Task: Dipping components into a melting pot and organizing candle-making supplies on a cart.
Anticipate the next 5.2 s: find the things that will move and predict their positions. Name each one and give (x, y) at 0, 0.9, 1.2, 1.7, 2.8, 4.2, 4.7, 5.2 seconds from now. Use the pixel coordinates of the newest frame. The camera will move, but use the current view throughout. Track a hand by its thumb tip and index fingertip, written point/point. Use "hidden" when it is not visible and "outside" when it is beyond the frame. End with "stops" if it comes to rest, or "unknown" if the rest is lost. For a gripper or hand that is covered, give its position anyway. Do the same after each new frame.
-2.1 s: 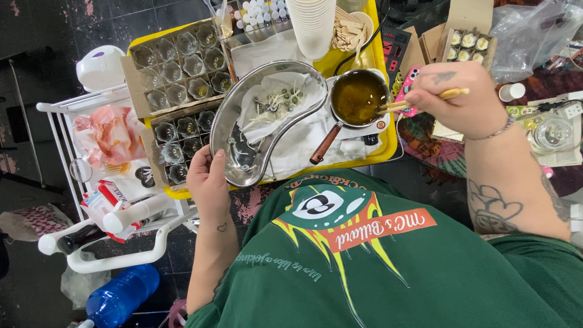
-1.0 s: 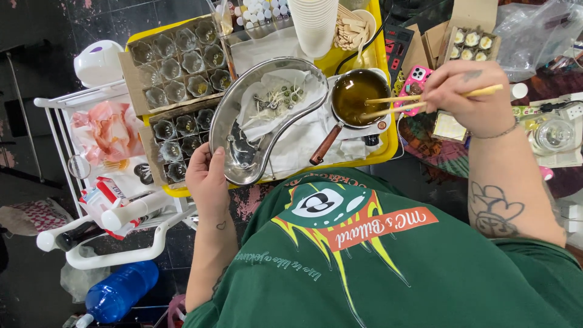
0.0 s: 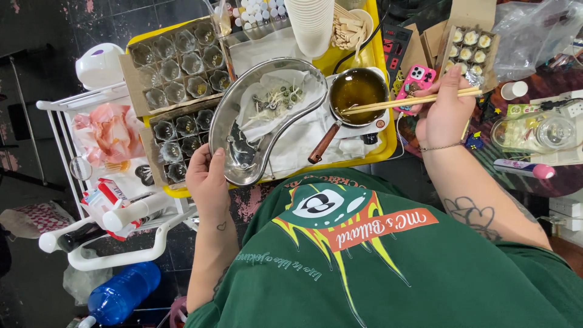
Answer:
steel kidney-shaped tray: (259, 115) (258, 114) (258, 114) (258, 114) (258, 114) (276, 117) (276, 123) (251, 116)
pair of wooden chopsticks: (412, 101) (417, 94) (414, 96) (406, 96) (423, 93) (418, 87) (399, 104) (414, 112)
left hand: (219, 152)/(218, 144) (219, 150)/(218, 143) (218, 150)/(217, 143) (218, 151)/(217, 143) (219, 149)/(218, 142) (233, 149)/(234, 141) (234, 153)/(235, 145) (212, 152)/(212, 145)
right hand: (460, 69)/(439, 87) (468, 63)/(447, 83) (435, 75)/(425, 93) (428, 68)/(414, 88) (480, 65)/(459, 78) (488, 47)/(461, 65) (423, 81)/(409, 102) (404, 109)/(404, 109)

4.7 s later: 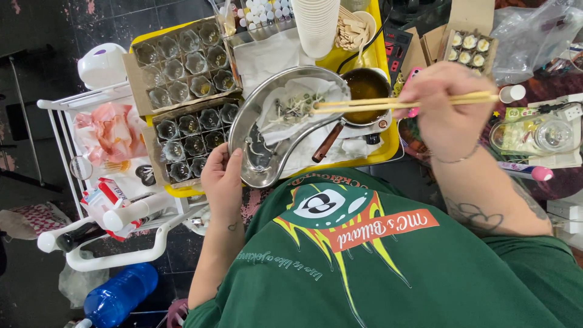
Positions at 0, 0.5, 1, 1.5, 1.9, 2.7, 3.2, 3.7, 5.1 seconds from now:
steel kidney-shaped tray: (280, 121) (254, 114) (259, 113) stops
pair of wooden chopsticks: (405, 103) (419, 111) (415, 106) (415, 103) (430, 98) (416, 101) (427, 96) (422, 94) (432, 94)
left hand: (237, 151)/(238, 143) (215, 150)/(215, 143) (219, 149)/(219, 142) stops
right hand: (430, 79)/(414, 101) (409, 108)/(409, 108) (436, 79)/(424, 91) (470, 72)/(449, 85) (460, 73)/(443, 89) (436, 73)/(424, 83) (483, 63)/(462, 72) (446, 59)/(428, 71) (490, 62)/(474, 69)

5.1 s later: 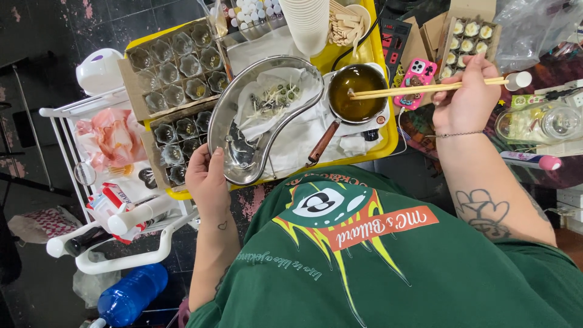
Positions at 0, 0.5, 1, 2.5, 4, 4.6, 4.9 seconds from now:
pair of wooden chopsticks: (428, 88) (428, 88) (429, 79) (413, 110) (441, 91) (433, 99) (391, 110)
right hand: (486, 54)/(471, 61) (483, 55)/(470, 60) (495, 42)/(476, 47) (422, 97)/(412, 101) (515, 70)/(489, 75) (470, 74)/(454, 83) (377, 124)/(382, 116)

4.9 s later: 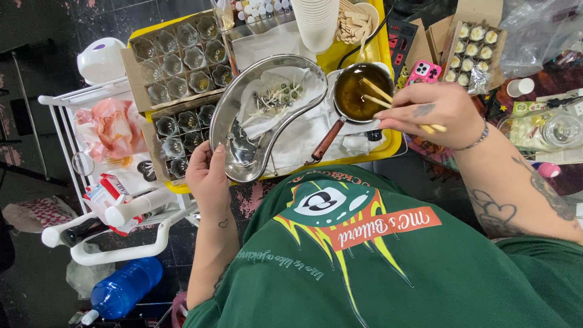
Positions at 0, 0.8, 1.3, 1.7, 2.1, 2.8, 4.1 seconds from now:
pair of wooden chopsticks: (401, 108) (431, 72) (441, 72) (422, 72) (416, 56) (431, 62) (408, 57)
right hand: (385, 122)/(391, 114) (472, 36)/(458, 44) (503, 37)/(480, 46) (430, 47)/(419, 61) (428, 15)/(412, 33) (478, 10)/(462, 19) (430, 4)/(422, 10)

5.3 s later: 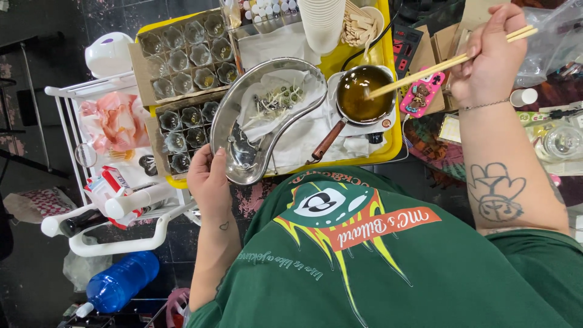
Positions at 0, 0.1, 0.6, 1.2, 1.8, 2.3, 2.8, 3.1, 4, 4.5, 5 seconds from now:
steel kidney-shaped tray: (260, 115) (259, 113) (260, 113) (265, 114) (293, 109) (297, 121) (288, 124) (267, 123) (213, 109) (189, 85) (192, 76)
pair of wooden chopsticks: (452, 62) (446, 64) (446, 67) (451, 75) (449, 72) (405, 118) (313, 149) (267, 162) (223, 136) (195, 106) (190, 96)
left hand: (220, 150)/(219, 143) (219, 151)/(219, 143) (220, 150)/(220, 142) (222, 148)/(222, 139) (249, 139)/(249, 132) (252, 149)/(253, 139) (249, 155)/(250, 146) (232, 162)/(235, 155) (194, 151)/(195, 144) (171, 117)/(171, 113) (162, 100)/(163, 94)
right hand: (501, 13)/(489, 20) (497, 13)/(485, 19) (500, 13)/(487, 19) (511, 27)/(498, 35) (533, 38)/(517, 33) (441, 125)/(399, 108) (287, 201)/(300, 185) (251, 207)/(253, 203) (290, 186)/(285, 160) (420, 171)/(428, 167) (432, 178)/(440, 177)

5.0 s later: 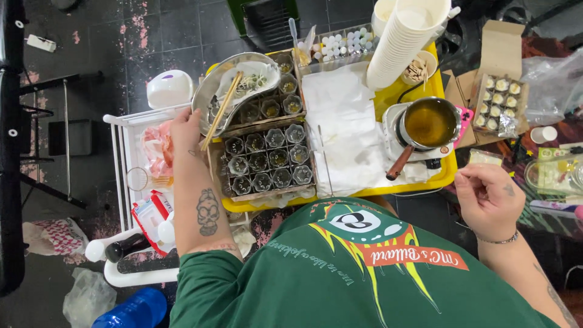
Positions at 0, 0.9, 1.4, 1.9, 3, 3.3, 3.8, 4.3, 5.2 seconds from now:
small saucepan with wooden handle: (429, 124) (429, 124) (426, 115) (410, 121) (337, 149) (336, 149) (337, 144) (338, 152) (357, 150)
left hand: (198, 110)/(200, 106) (352, 146)/(355, 142) (388, 153)/(390, 163) (383, 166)/(383, 176) (332, 191)/(337, 197) (336, 192)/(341, 197) (329, 185)/(334, 192) (323, 188)/(324, 191) (182, 141)/(177, 139)
right hand: (460, 175)/(468, 175) (448, 188)/(452, 184) (458, 191)/(462, 184) (454, 181)/(463, 167) (430, 173)/(437, 156) (425, 174)/(428, 156) (422, 173)/(422, 160) (418, 172)/(417, 166) (383, 191)/(387, 192)

